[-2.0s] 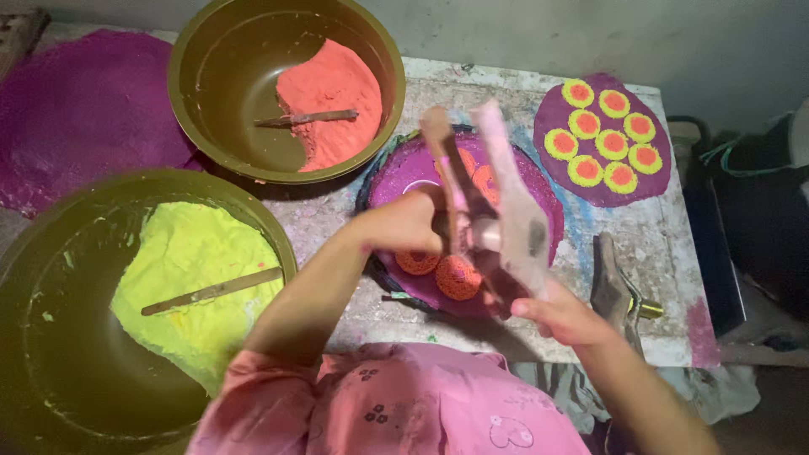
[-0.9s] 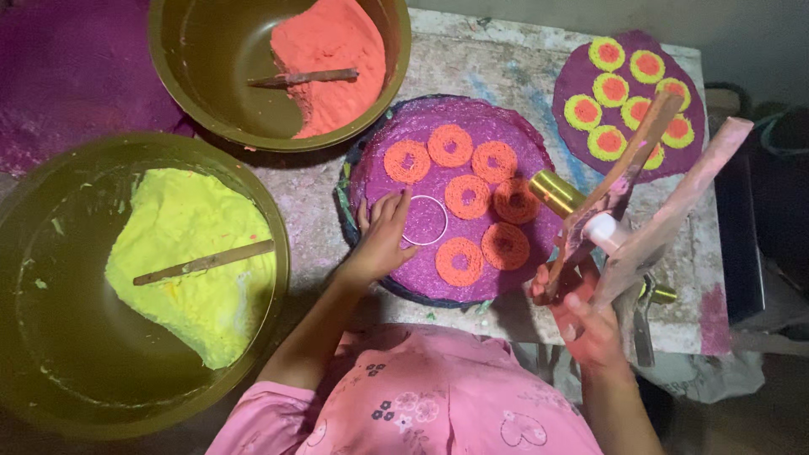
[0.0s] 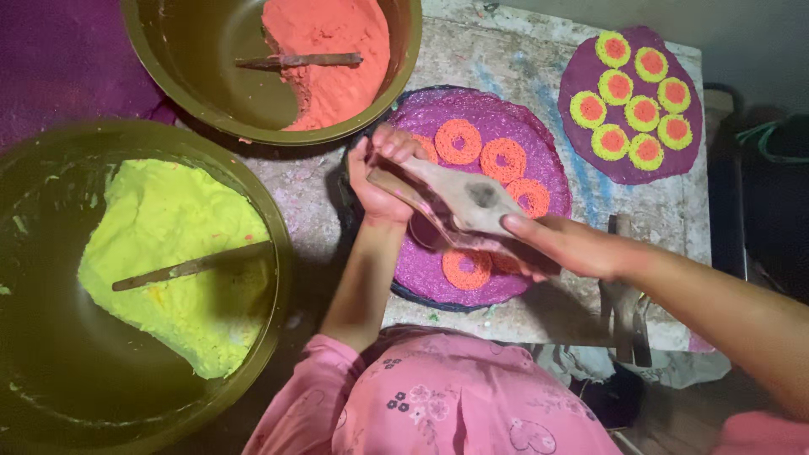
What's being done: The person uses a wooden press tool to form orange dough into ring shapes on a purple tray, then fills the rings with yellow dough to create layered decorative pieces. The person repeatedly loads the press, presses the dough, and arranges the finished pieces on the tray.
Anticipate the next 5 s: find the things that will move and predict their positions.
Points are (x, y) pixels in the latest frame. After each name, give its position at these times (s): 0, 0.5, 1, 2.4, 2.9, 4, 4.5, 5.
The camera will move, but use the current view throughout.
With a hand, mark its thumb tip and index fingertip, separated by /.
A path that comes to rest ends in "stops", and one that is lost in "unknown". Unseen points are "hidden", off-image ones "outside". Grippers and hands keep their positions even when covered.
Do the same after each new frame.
pinkish wooden press with brass nozzle: (470, 205) (455, 200) (435, 198) (647, 232) (639, 233) (556, 210) (593, 160) (616, 233)
thin white ring: (430, 230) (430, 230) (430, 230) (392, 204) (386, 208) (394, 198) (380, 197) (356, 301)
left hand: (361, 137)/(377, 147) (363, 142)/(371, 150) (337, 129)/(349, 142) (398, 238)/(376, 166) (397, 240)/(364, 173) (367, 186)/(356, 161) (356, 195)/(352, 190) (332, 287)/(323, 282)
right hand: (510, 222)/(519, 269) (490, 219)/(517, 256) (468, 218)/(478, 241) (676, 278)/(599, 256) (662, 275)/(588, 258) (582, 239)/(531, 249) (607, 188)/(545, 189) (576, 254)/(606, 255)

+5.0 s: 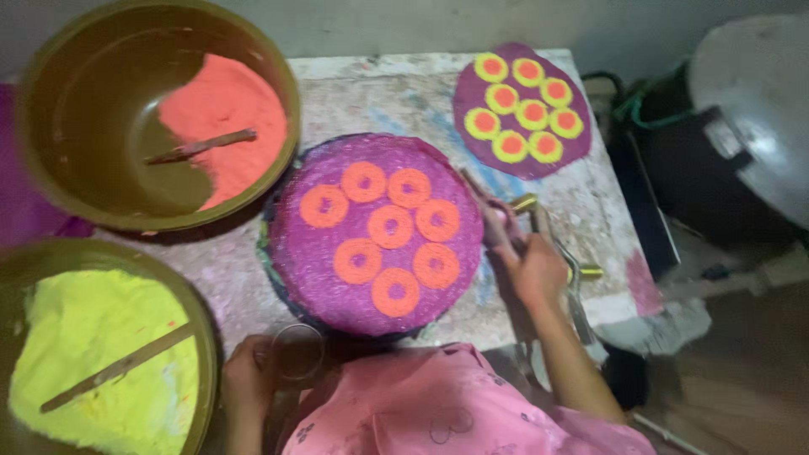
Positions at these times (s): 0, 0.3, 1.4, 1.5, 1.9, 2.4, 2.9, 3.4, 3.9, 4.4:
pinkish wooden press with brass nozzle: (498, 221) (508, 246) (445, 279) (445, 279) (445, 279) (445, 279) (445, 279) (445, 279) (445, 279) hidden
dark wooden press with brass nozzle: (568, 272) (568, 272) (349, 225) (340, 224) (337, 224) (385, 261) (393, 261) (406, 253) (382, 230) outside
thin white ring: (298, 350) (291, 328) stops
left hand: (274, 343)/(267, 340) (282, 318)/(260, 309) (247, 168)/(272, 188) (240, 167)/(264, 188) (239, 171)/(262, 194) (296, 209)/(310, 228) (304, 209)/(319, 229) (368, 266)/(382, 253) (318, 294)/(309, 239) (197, 447)/(206, 430)
right hand: (496, 249)/(523, 242) (499, 273)/(531, 254) (388, 219)/(406, 238) (375, 222)/(391, 231) (372, 225)/(390, 231) (422, 260)/(437, 273) (426, 266)/(442, 271) (446, 263)/(458, 284) (418, 278)/(422, 256) outside/(175, 410)

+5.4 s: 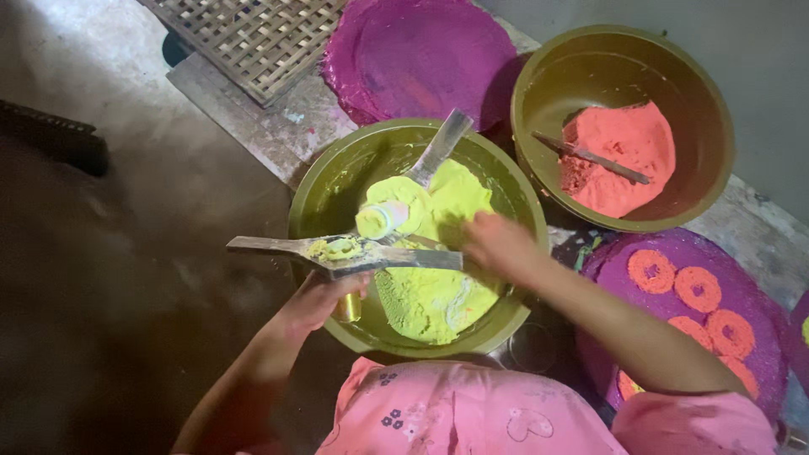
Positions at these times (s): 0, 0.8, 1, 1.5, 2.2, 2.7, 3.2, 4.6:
dark wooden press with brass nozzle: (360, 246) (355, 240) (359, 223) (362, 215) (382, 242) (405, 231) (396, 233) (352, 170)
flat wooden spatula with yellow residue: (436, 244) (462, 181) (457, 190) (492, 195) (490, 203) (460, 162) hidden (402, 223)
left hand: (367, 282)/(373, 274) (367, 277)/(371, 263) (376, 259)/(379, 249) (379, 235)/(375, 206) (388, 271)/(403, 233) (409, 254)/(416, 206) (397, 242)/(406, 196) (359, 183)/(302, 129)
right hand: (467, 249)/(465, 224) (501, 202)/(474, 166) (493, 213)/(475, 180) (532, 214)/(508, 205) (552, 205)/(536, 210) (512, 183)/(498, 157) (448, 259)/(437, 240) (430, 245)/(418, 236)

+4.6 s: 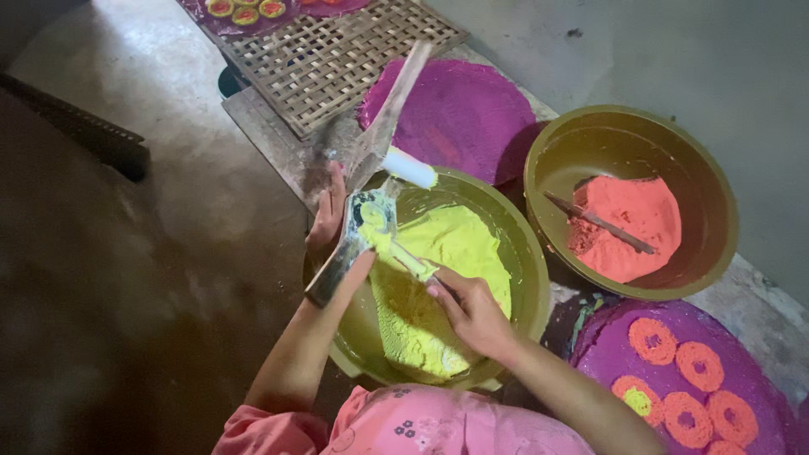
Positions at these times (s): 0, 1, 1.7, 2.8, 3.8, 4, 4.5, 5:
dark wooden press with brass nozzle: (372, 209) (348, 232) (345, 235) (400, 295) (359, 238) (343, 229) (337, 205) (438, 307)
flat wooden spatula with yellow residue: (411, 263) (433, 289) hidden (421, 307) (394, 270) (420, 280) (429, 274) hidden
left hand: (376, 221)/(334, 167) (359, 239)/(330, 201) (353, 230)/(326, 198) (406, 307)/(411, 257) (377, 249)/(353, 210) (370, 241)/(351, 211) (360, 235)/(350, 207) (433, 345)/(438, 303)
right hand: (434, 286)/(424, 277) (488, 325)/(456, 288) (420, 331)/(415, 327) (461, 325)/(438, 298) (420, 296)/(404, 255) (440, 302)/(425, 278) (458, 305)/(451, 274) (514, 285)/(517, 192)

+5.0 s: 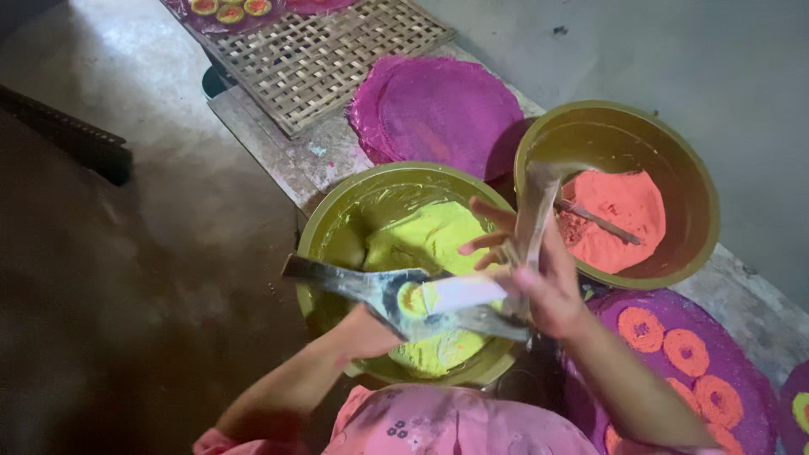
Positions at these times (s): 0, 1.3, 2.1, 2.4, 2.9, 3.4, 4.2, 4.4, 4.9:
dark wooden press with brass nozzle: (442, 297) outside outside outside (676, 415) outside outside outside outside
round purple tray with dough rings: (676, 385) (676, 385) (676, 434) (712, 449) stops
left hand: (437, 334)/(439, 295) (551, 445)/(551, 390) (620, 344)/(616, 318) (674, 361)/(744, 361) (612, 296)/(634, 302) (639, 338)/(668, 337) (680, 353)/(708, 368) (730, 357)/(764, 360) (723, 333)/(737, 344)
right hand: (515, 272)/(515, 187) outside outside outside (721, 454)/outside outside outside outside outside

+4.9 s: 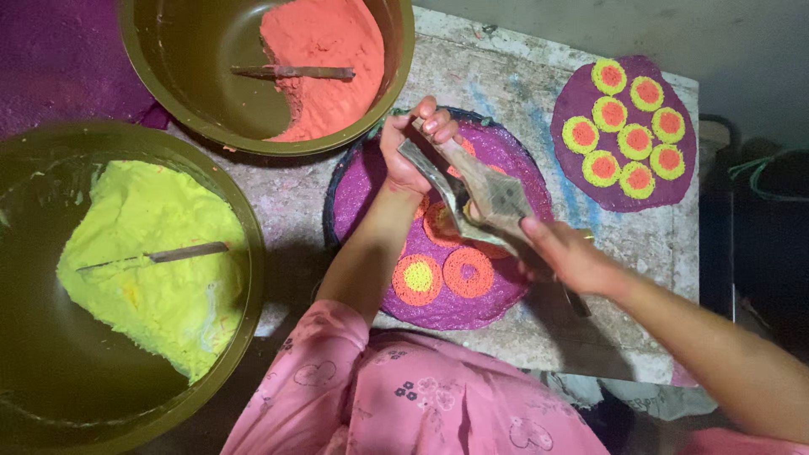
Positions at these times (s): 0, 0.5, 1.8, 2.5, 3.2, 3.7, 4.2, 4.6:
dark wooden press with brass nozzle: (487, 205) (514, 272) (550, 227) (555, 164) (523, 117) (494, 114) (534, 47) (495, 66)
left hand: (406, 110)/(420, 113) (421, 164)/(442, 159) (461, 113)/(480, 138) (471, 48)/(490, 71) (430, 8)/(460, 32) (401, 7)/(429, 46) (377, 61)/(411, 52) (357, 236)/(318, 212)
right hand: (529, 218)/(520, 256) (563, 277)/(539, 318) (569, 250)/(561, 283) (575, 193)/(566, 232) (537, 149)/(519, 186) (503, 138)/(506, 161) (538, 95)/(512, 105) (501, 89)/(536, 80)

